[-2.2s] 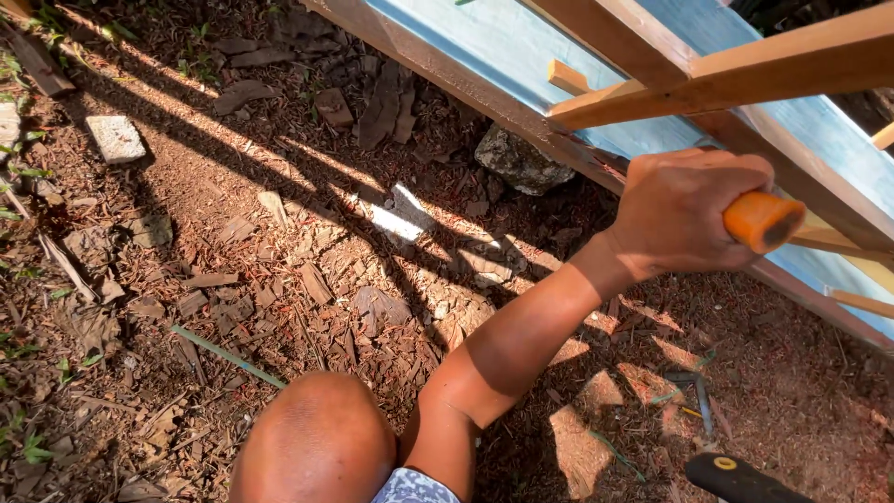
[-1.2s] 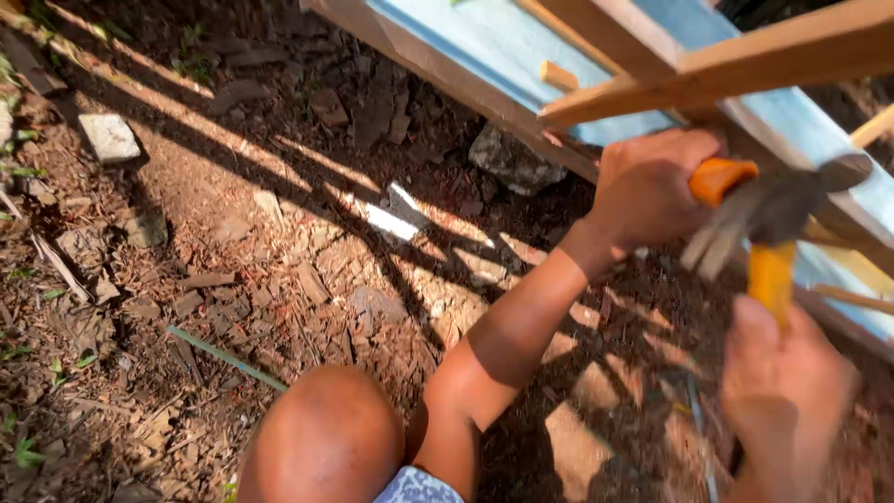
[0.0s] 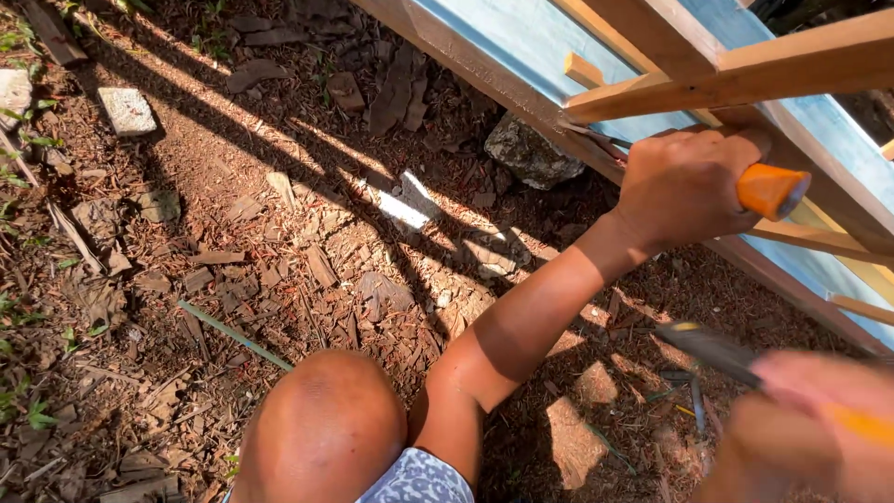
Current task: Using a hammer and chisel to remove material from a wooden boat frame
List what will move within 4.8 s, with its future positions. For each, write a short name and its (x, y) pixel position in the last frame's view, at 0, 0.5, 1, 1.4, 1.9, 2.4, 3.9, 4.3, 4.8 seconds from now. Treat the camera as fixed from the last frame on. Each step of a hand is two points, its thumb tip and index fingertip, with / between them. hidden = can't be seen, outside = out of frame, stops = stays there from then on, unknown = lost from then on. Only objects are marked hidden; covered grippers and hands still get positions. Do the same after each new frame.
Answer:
chisel with orange handle: (761, 189) (729, 189) (762, 315) (755, 424) (755, 426) (723, 394) (645, 335) (673, 385) (702, 367)
claw hammer with yellow and black handle: hidden (732, 340) (716, 371) (630, 366) (569, 362) (546, 354) (609, 376) (662, 449) outside
left hand: (793, 186)/(733, 180) (759, 179)/(712, 179) (792, 335)/(766, 305) (762, 441)/(762, 415) (741, 430)/(765, 431) (730, 383)/(744, 392) (652, 352)/(664, 332) (690, 401)/(680, 375) (720, 380)/(705, 361)

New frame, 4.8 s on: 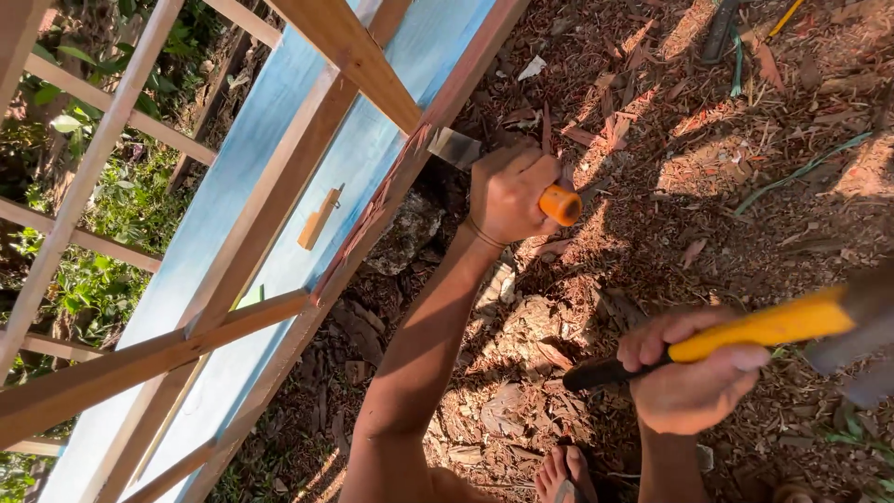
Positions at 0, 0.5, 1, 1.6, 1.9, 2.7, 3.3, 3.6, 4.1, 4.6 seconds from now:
chisel with orange handle: (557, 204) (564, 190) (505, 130) (549, 232) (568, 197) (554, 225) (524, 213) (536, 222) (535, 252) (521, 251)
claw hammer with yellow and black handle: (740, 333) (758, 350) (615, 275) (723, 357) (714, 375) (698, 387) (549, 284) (585, 305) (692, 428) (614, 361)
left hand: (573, 188)/(558, 189) (578, 180)/(571, 178) (539, 148)/(538, 150) (559, 221)/(545, 214) (575, 193)/(566, 183) (567, 217)/(557, 204) (531, 204)/(524, 187) (549, 219)/(535, 191) (536, 228)/(531, 232) (535, 244)/(516, 232)
right hand: (758, 353)/(675, 336) (779, 380)/(692, 341) (601, 291)/(579, 322) (773, 400)/(685, 344) (778, 425)/(702, 357) (746, 431)/(676, 363) (544, 304)/(532, 332) (582, 320)/(552, 350) (714, 473)/(663, 384) (608, 375)/(563, 360)

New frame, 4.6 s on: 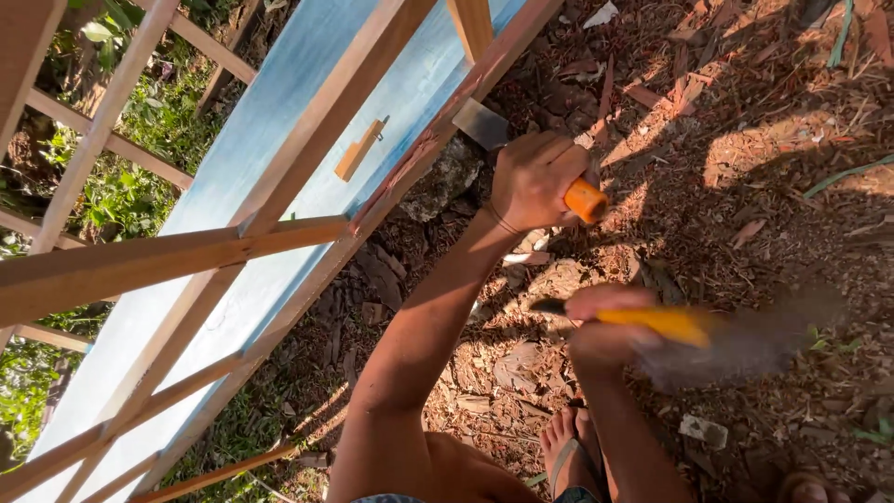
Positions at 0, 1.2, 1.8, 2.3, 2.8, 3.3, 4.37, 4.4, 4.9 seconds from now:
chisel with orange handle: (583, 200) (566, 208) (570, 221) (561, 222) (562, 215) (558, 240) (545, 265) (543, 263) (539, 256)
claw hammer with yellow and black handle: (664, 324) (624, 300) (657, 308) (566, 279) (615, 288) (591, 313) (678, 340) (689, 359) (643, 366)
left hand: (601, 194)/(579, 180) (582, 201)/(564, 193) (577, 201)/(569, 193) (578, 214)/(567, 197) (578, 204)/(559, 193) (564, 228)/(564, 205) (539, 247)/(540, 239) (539, 248)/(539, 240) (534, 248)/(531, 225)
right hand: (656, 337)/(607, 318) (627, 322)/(583, 332) (689, 321)/(620, 317) (594, 318)/(580, 317) (611, 296)/(581, 326) (605, 341)/(565, 327) (695, 366)/(624, 347) (697, 392)/(630, 353) (576, 353)/(575, 339)

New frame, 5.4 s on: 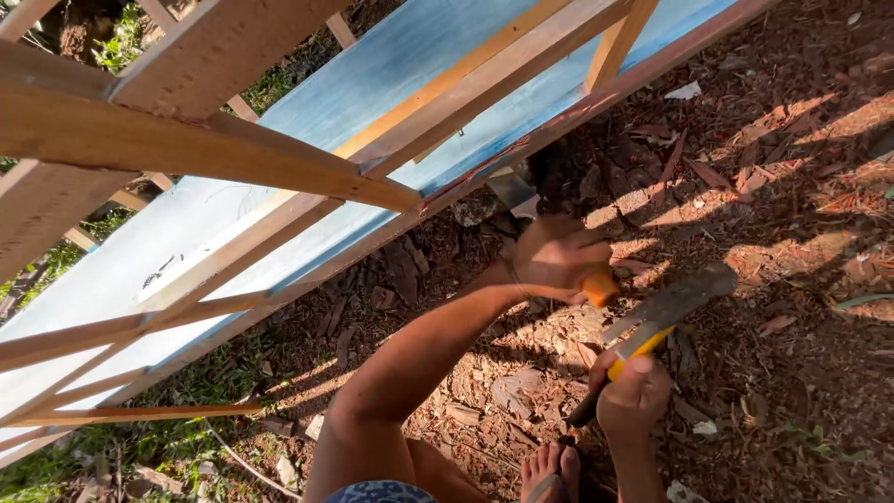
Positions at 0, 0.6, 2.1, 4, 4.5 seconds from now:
chisel with orange handle: (596, 285) (569, 298) (569, 295) (540, 319) (533, 327)
claw hammer with yellow and black handle: (638, 349) (609, 371) (634, 425) (638, 422) (545, 374)
left hand: (607, 273)/(597, 267) (579, 276)/(574, 274) (571, 300)/(560, 270) (552, 301)/(546, 294) (543, 314)/(539, 304)
right hand: (645, 361)/(601, 372) (585, 388)/(578, 382) (621, 431)/(589, 382) (585, 427)/(593, 399) (559, 387)/(545, 378)

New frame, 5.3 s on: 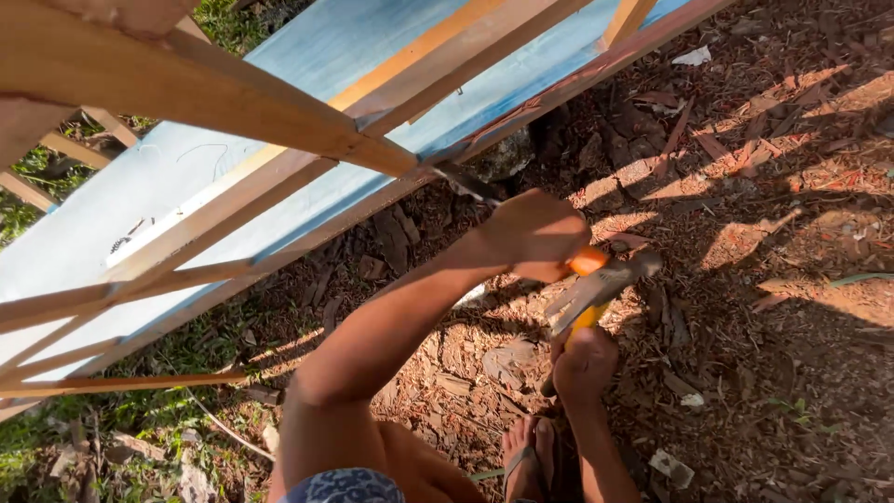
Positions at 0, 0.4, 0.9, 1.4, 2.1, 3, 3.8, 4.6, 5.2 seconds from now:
chisel with orange handle: (584, 260) (618, 312) (555, 344) (556, 304) (553, 305) (543, 306) (571, 296) (703, 199) (702, 197)
claw hammer with yellow and black handle: (587, 319) (642, 313) (637, 300) (627, 276) (627, 276) (627, 276) (627, 276) (657, 326) (803, 329)
left hand: (560, 257)/(557, 260) (577, 324)/(595, 315) (539, 343)/(544, 338) (534, 311)/(548, 303) (530, 315)/(544, 308) (519, 316)/(535, 307) (555, 296)/(574, 297) (681, 171)/(733, 171) (676, 194)/(705, 179)
right hand: (587, 334)/(557, 359) (634, 326)/(645, 335) (510, 91)/(498, 150) (517, 173)/(513, 210) (553, 89)/(543, 129) (471, 138)/(472, 154) (646, 310)/(656, 316) (634, 314)/(634, 337) (715, 307)/(695, 298)

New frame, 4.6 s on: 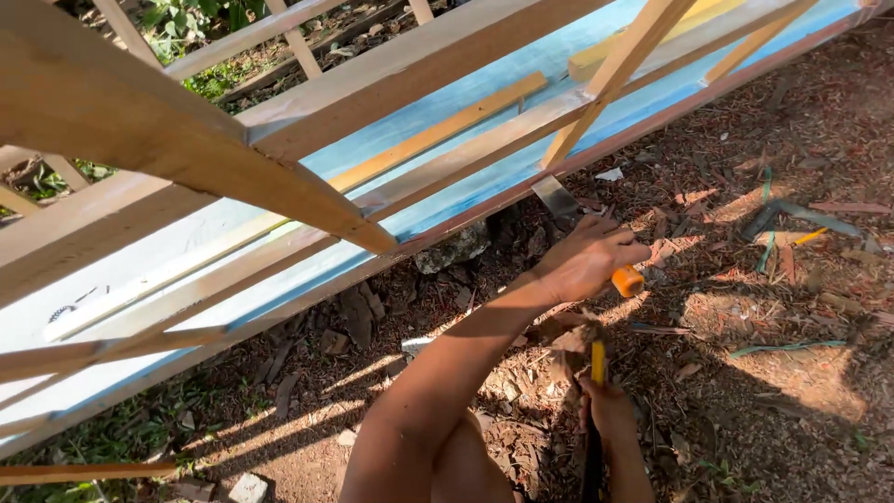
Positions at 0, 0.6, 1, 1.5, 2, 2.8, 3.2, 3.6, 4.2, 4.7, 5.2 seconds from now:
chisel with orange handle: (624, 279) (623, 277) (645, 288) (653, 270) (667, 264) (671, 251) (660, 240) (655, 250) (636, 260) (626, 272) (611, 272)
claw hammer with yellow and black handle: (598, 374) (656, 331) (745, 355) (841, 355) outside (890, 226) (729, 210) (693, 272) (647, 339) (580, 365) (561, 333)
left hand: (607, 258)/(643, 259) (604, 275)/(623, 264) (637, 269)/(656, 270) (626, 258)/(673, 255) (657, 255)/(678, 247) (658, 251)/(681, 232) (659, 237)/(698, 211) (656, 254)/(669, 235) (625, 254)/(633, 249) (618, 270)/(653, 247) (599, 274)/(633, 232)
right hand: (582, 380)/(584, 401) (640, 362)/(626, 356) (696, 360)/(692, 373) (796, 376)/(745, 383) (803, 400)/(727, 387) (809, 384)/(730, 380) (687, 338)/(649, 344) (649, 329)/(620, 351) (706, 380)/(655, 367) (682, 378)/(630, 376) (604, 342)/(593, 366)

